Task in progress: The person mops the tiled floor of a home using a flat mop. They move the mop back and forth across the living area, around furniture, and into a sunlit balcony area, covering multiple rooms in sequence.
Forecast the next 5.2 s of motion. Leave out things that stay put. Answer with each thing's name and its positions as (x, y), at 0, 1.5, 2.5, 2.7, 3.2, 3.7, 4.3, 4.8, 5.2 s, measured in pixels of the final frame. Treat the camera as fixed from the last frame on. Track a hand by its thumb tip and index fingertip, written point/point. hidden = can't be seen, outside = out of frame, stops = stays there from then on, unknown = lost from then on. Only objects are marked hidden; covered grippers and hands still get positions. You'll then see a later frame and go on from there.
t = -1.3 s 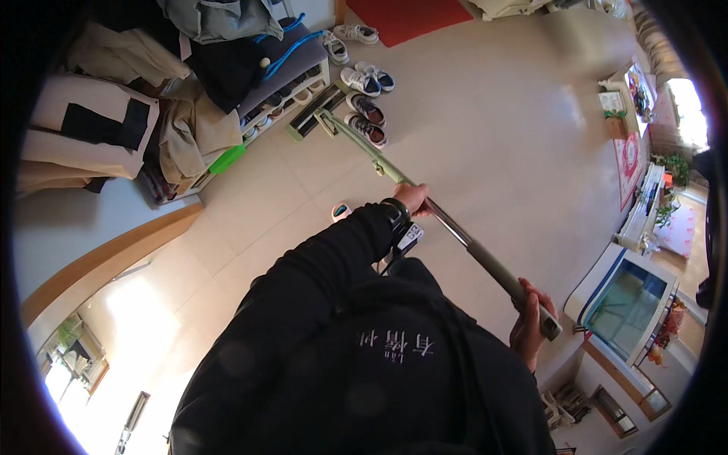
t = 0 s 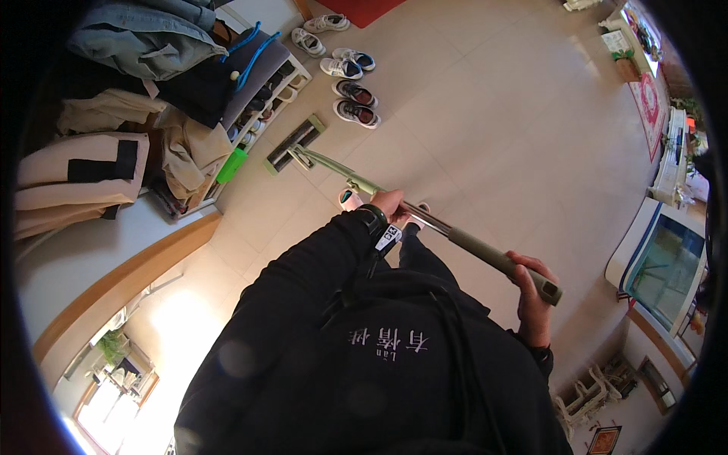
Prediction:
green flat mop: (409, 209) (407, 219) (451, 244) (523, 265) (533, 262) (572, 223) (499, 114) (466, 63) (456, 54)
left hand: (402, 192)/(404, 202) (390, 202)/(396, 213) (434, 225)/(435, 229) (516, 246)/(518, 253) (526, 238)/(528, 248) (425, 182)/(426, 187) (246, 173)/(250, 176) (227, 182)/(232, 184) (232, 169)/(236, 170)
right hand: (519, 266)/(515, 258) (499, 262)/(496, 253) (551, 292)/(548, 287) (613, 344)/(611, 339) (615, 359)/(615, 351) (671, 292)/(658, 297) (702, 167)/(690, 181) unknown

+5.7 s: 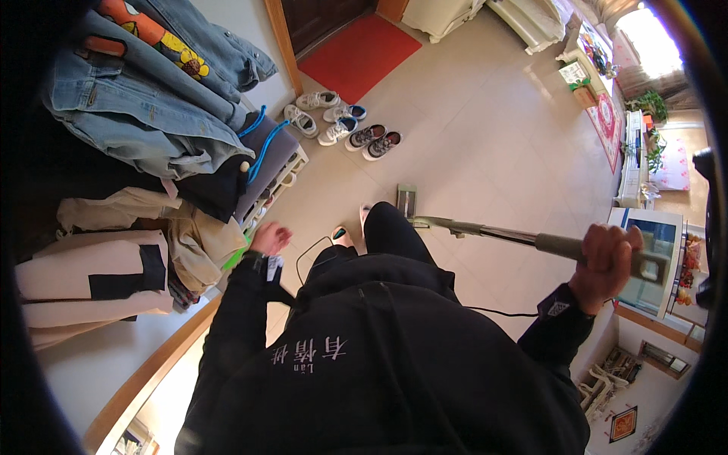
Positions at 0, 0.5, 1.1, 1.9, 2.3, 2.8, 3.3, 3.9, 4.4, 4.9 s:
green flat mop: (506, 234) (470, 185) (468, 165) (489, 186) (523, 201) (489, 192) (422, 206) (341, 218) (290, 302) (345, 289)
left hand: (279, 224)/(284, 227) (421, 177)/(440, 190) (422, 160)/(421, 164) (447, 176)/(447, 179) (492, 190)/(493, 194) (435, 177)/(438, 184) (386, 194)/(387, 200) (323, 212)/(323, 221) (277, 270)/(282, 275) (318, 267)/(322, 267)
right hand: (631, 240)/(621, 257) (620, 232)/(612, 223) (603, 190)/(597, 191) (603, 201)/(600, 213) (640, 221)/(631, 235) (617, 211)/(605, 210) (540, 216)/(543, 215) (399, 230)/(411, 191) (231, 18)/(232, 6) (178, 48)/(174, 46)

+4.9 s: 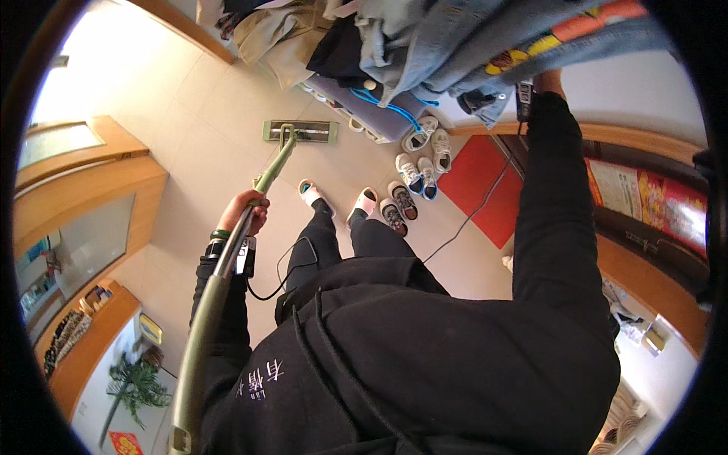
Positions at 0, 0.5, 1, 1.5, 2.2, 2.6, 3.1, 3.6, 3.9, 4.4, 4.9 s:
green flat mop: (242, 227) (258, 225) (332, 206) (350, 201) (348, 225) (345, 219) (346, 195) (349, 210) (346, 236) (234, 219) (302, 222)
left hand: (261, 194)/(262, 198) (273, 196)/(274, 202) (339, 176)/(340, 183) (355, 169)/(354, 176) (349, 197)/(344, 202) (351, 183)/(350, 190) (349, 157)/(348, 166) (353, 186)/(350, 191) (346, 213)/(344, 210) (278, 181)/(277, 187) (315, 195)/(315, 194)
right hand: (527, 30)/(529, 24) (541, 33)/(542, 28) (536, 42)/(535, 35) (537, 42)/(535, 34) (535, 33)/(534, 24) (535, 33)/(534, 24) (534, 34)/(533, 24) (533, 36)/(531, 25) (532, 35)/(531, 24) (552, 136)/(554, 124) (298, 375)/(312, 364)

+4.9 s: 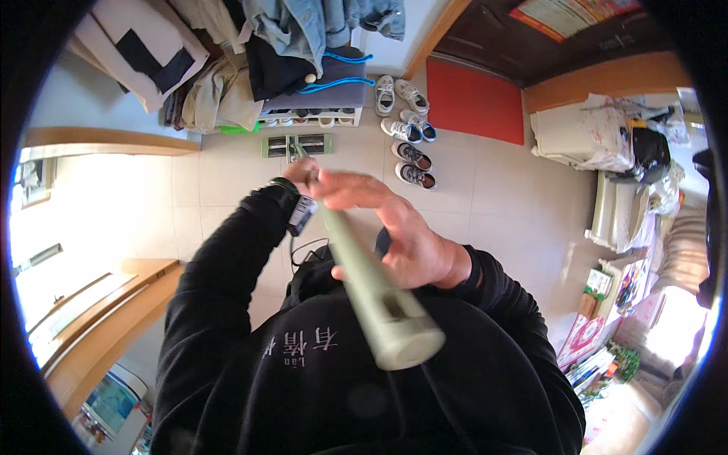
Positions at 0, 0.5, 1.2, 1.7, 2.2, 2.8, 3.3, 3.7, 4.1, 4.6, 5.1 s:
green flat mop: (323, 205) (446, 257) (428, 281) (407, 371) (366, 336) (409, 431) (348, 380) (367, 392) (386, 424) (361, 350) (381, 421)
left hand: (319, 177)/(319, 175) (422, 225)/(421, 227) (410, 244)/(408, 249) (406, 348)/(405, 353) (357, 285)/(355, 289) (411, 404)/(408, 407) (334, 331)/(332, 331) (362, 356)/(361, 360) (393, 399)/(390, 402) (358, 297)/(355, 299) (387, 398)/(382, 400)
right hand: (339, 268)/(331, 224) (505, 332)/(517, 333) (463, 370)/(470, 373) outside (385, 415)/(387, 415) outside (371, 443)/(372, 443) (389, 454)/(390, 450) outside (369, 426)/(372, 425) outside

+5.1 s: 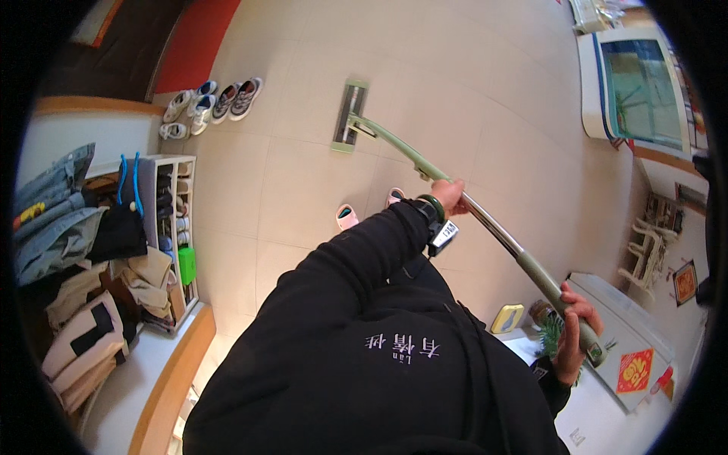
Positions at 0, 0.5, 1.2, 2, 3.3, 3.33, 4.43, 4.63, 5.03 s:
green flat mop: (475, 210) (449, 239) (551, 226) (488, 169) (556, 196) (561, 202) (623, 219) (627, 208) (634, 217)
left hand: (461, 183)/(464, 192) (418, 209)/(421, 217) (513, 199)/(514, 203) (430, 151)/(430, 154) (512, 179)/(510, 182) (519, 183)/(517, 186) (603, 210)/(602, 210) (608, 201)/(607, 201) (614, 209)/(612, 210)
right hand: (571, 311)/(569, 312) (559, 324)/(558, 317) (618, 283)/(618, 281) (580, 219)/(582, 214) (616, 257)/(616, 255) (619, 261)/(619, 258) (644, 253)/(647, 249) (648, 235)/(649, 231) (659, 242)/(658, 243)

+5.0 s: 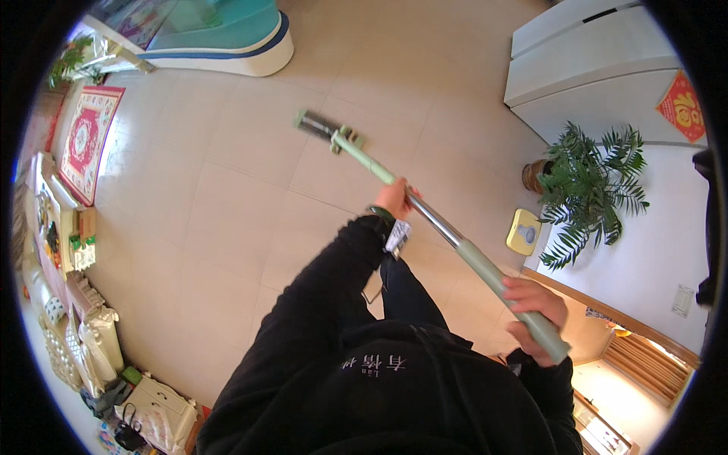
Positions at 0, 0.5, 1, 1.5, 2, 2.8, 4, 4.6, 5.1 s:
green flat mop: (423, 209) (457, 109) (412, 2) outside outside outside outside (474, 243) (444, 429)
left hand: (402, 179)/(405, 184) (427, 112)/(428, 114) (402, 19)/(403, 21) outside outside outside (429, 50)/(426, 49) (442, 243)/(441, 239) (426, 378)/(427, 377)
right hand: (502, 322)/(511, 308) (557, 155)/(561, 143) outside outside outside outside unknown

